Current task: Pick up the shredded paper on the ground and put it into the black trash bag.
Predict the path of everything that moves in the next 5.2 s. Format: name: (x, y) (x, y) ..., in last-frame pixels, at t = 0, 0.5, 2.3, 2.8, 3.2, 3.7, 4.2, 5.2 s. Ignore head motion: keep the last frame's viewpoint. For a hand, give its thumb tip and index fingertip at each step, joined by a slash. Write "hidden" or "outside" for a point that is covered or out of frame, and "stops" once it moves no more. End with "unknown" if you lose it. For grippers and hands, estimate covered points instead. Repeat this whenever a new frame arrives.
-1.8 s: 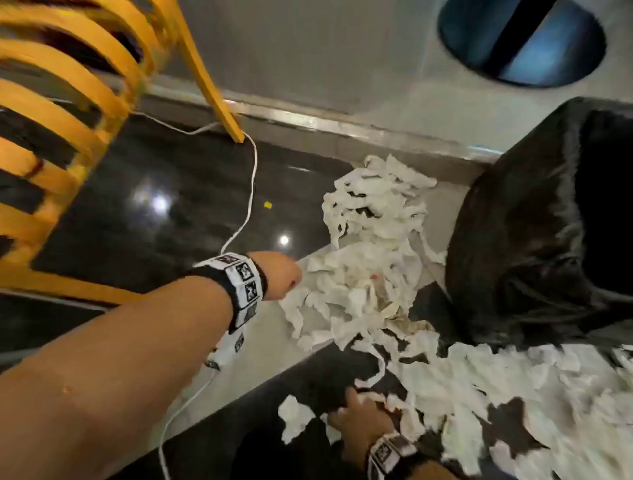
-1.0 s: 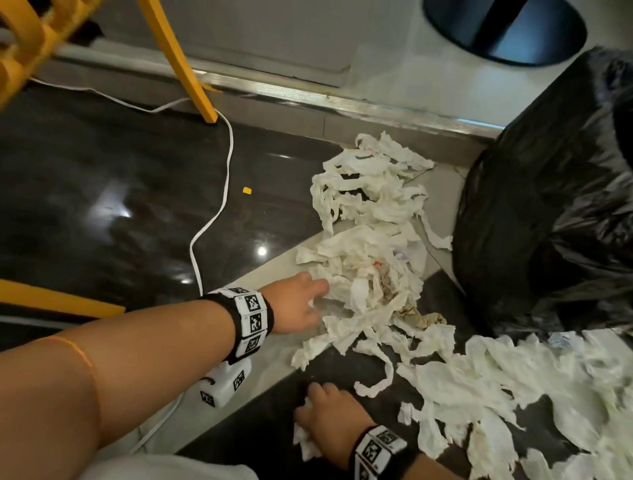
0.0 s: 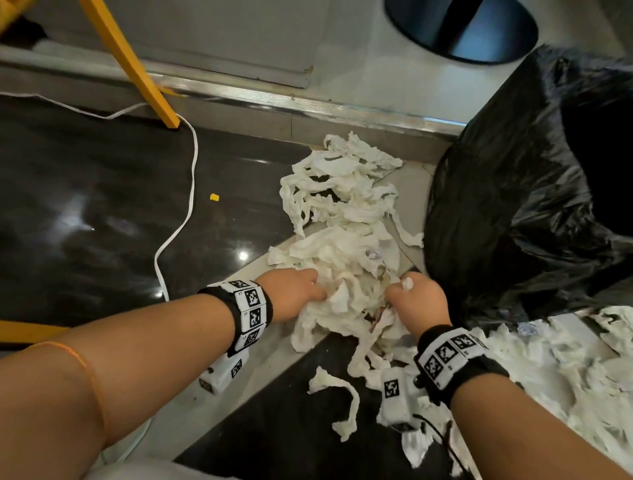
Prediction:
stained bunch of shredded paper: (394, 302) (372, 312) (373, 302) (435, 192) (513, 185) (603, 177) hidden hidden
bunch of white shredded paper: (324, 297) (318, 300) (301, 305) (301, 295) (298, 289) (358, 176) outside hidden
left hand: (301, 296)/(325, 294) (292, 294)/(301, 298) (273, 312)/(320, 293) (299, 290)/(294, 288) (299, 287)/(294, 288) (380, 168)/(372, 170) outside (309, 273)/(324, 252)
right hand: (393, 289)/(401, 298) (378, 279)/(377, 277) (363, 295)/(380, 285) (432, 148)/(426, 156) unknown

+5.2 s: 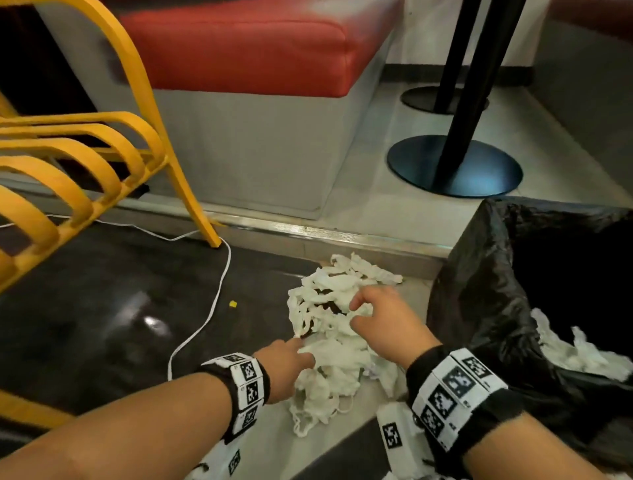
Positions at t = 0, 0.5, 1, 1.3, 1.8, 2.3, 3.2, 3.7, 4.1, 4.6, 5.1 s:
bunch of white shredded paper: (321, 381) (332, 396) (275, 372) (270, 378) (253, 367) (265, 381) (266, 387) (281, 379) (297, 371) (372, 288) hidden
bunch of white shredded paper: hidden hidden outside outside (313, 396) (347, 338) (356, 307) (427, 217) outside (560, 346) hidden
left hand: (290, 385)/(309, 364) (300, 405)/(315, 396) (268, 378)/(263, 374) (260, 366)/(265, 363) (244, 375)/(261, 356) (255, 375)/(272, 367) (251, 381)/(269, 376) (268, 379)/(286, 370) (285, 373)/(304, 366) (374, 288)/(389, 267) (531, 297)/(570, 246)
right hand: (351, 318)/(347, 309) (347, 368)/(342, 359) outside/(297, 479) outside (313, 406)/(325, 393) (353, 348)/(351, 341) (358, 314)/(357, 313) (411, 208)/(421, 206) (617, 196)/outside (623, 242)/(608, 238) outside

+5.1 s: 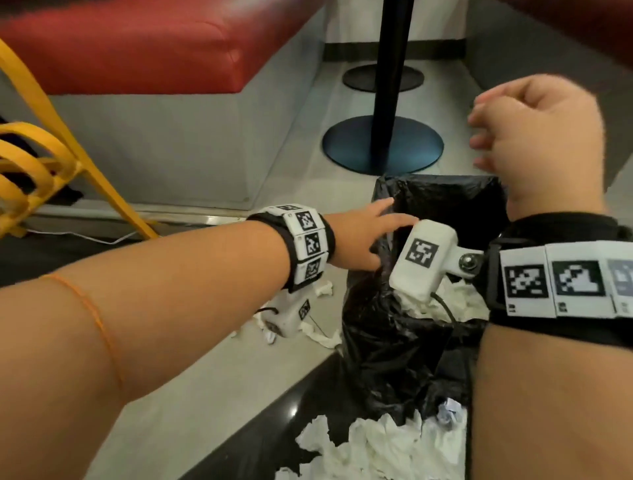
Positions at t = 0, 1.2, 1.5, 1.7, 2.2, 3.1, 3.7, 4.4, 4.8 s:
bunch of white shredded paper: hidden (231, 343) (234, 355) (233, 349) (252, 314) (276, 287) (251, 296) (256, 296) (205, 347)
bunch of white shredded paper: hidden (305, 367) (289, 355) (272, 364) (286, 365) (320, 328) (297, 319) (307, 304) (293, 260)
left hand: (381, 261)/(413, 216) (211, 337)/(229, 321) (223, 359)/(224, 346) (212, 350)/(220, 345) (240, 316)/(265, 293) (261, 298)/(273, 289) (239, 299)/(239, 298) (242, 300)/(243, 299) (187, 337)/(185, 338)
right hand: (481, 107)/(468, 108) (291, 361)/(277, 358) (271, 343)/(264, 340) (254, 374)/(244, 345) (270, 340)/(266, 345) (292, 322)/(297, 326) (281, 331)/(268, 312) (292, 302)/(284, 292) (282, 266)/(271, 247)

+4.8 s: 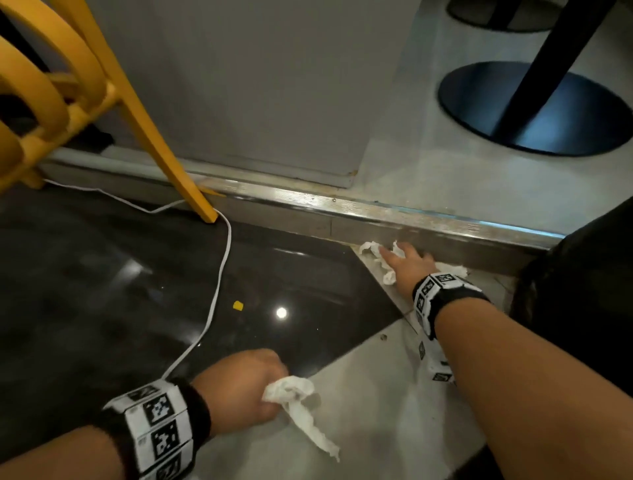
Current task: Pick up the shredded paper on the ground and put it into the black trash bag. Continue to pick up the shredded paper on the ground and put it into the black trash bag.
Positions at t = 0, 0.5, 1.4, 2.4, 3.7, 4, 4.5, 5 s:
bunch of white shredded paper: (293, 398) (253, 420) (423, 321) outside hidden hidden hidden hidden
bunch of white shredded paper: (394, 262) (353, 338) outside outside hidden hidden hidden hidden
left hand: (280, 397)/(273, 394) (241, 423)/(240, 415) (454, 356)/(439, 328) outside outside outside outside outside
right hand: (397, 279)/(379, 247) (368, 355)/(359, 338) outside outside outside outside outside outside

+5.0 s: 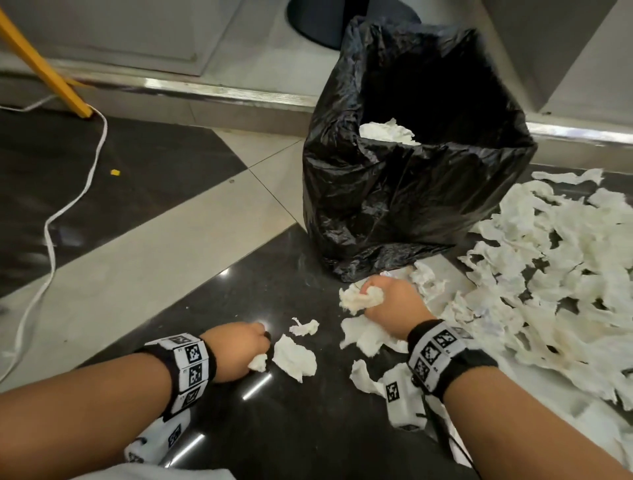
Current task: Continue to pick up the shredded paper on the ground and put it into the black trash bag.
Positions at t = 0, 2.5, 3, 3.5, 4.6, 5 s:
bunch of white shredded paper: (361, 297) (484, 54) (484, 54) hidden hidden hidden
bunch of white shredded paper: (258, 361) (208, 308) (242, 205) (392, 17) (421, 133) hidden
bunch of white shredded paper: hidden hidden (473, 317) (473, 317) (430, 343) (409, 281)
left hand: (253, 356)/(261, 353) (218, 295)/(213, 294) (246, 198)/(248, 208) outside (411, 352)/(413, 318) (393, 347)/(407, 293)
right hand: (367, 308)/(360, 300) (463, 66)/outside (544, 210)/(517, 164) (591, 206)/(576, 167) (455, 341)/(436, 334) (428, 303)/(416, 264)

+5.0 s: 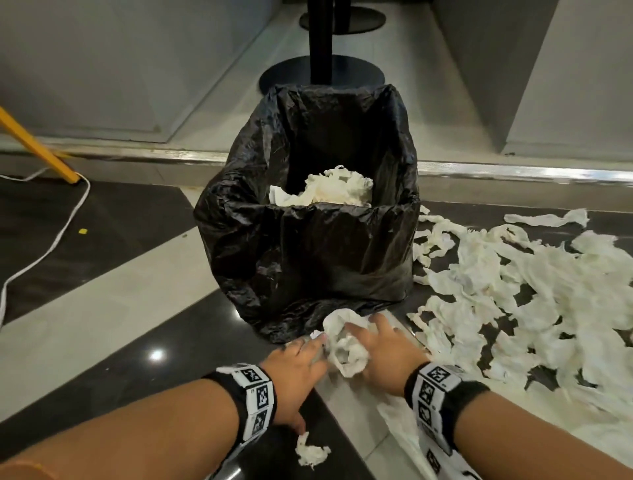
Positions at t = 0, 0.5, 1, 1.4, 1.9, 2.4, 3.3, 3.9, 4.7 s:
bunch of white shredded paper: (346, 341) (346, 339) (392, 343) (389, 320) (440, 329) outside (342, 182) stops
small white paper scrap: (312, 452) (314, 405) (328, 367) (345, 318) (333, 131) hidden hidden hidden hidden
white paper strips: hidden hidden hidden hidden hidden (379, 425) (465, 396) (493, 402) (468, 421)
bunch of white shredded paper: hidden hidden hidden hidden hidden hidden (517, 417) (497, 385) (510, 421)
left hand: (303, 426)/(331, 358) (304, 402)/(314, 390) (308, 385)/(317, 373) (345, 317)/(346, 312) (334, 140)/(345, 112) (201, 134)/(201, 109) (423, 387)/(449, 368) (435, 385)/(426, 377) (455, 422)/(431, 411)
right hand: (354, 371)/(347, 324) (356, 342)/(363, 336) (392, 348)/(403, 350) (395, 324)/(407, 338) (450, 344)/(462, 353) outside (533, 394)/(515, 385) (503, 370)/(483, 363) (531, 450)/(528, 435)

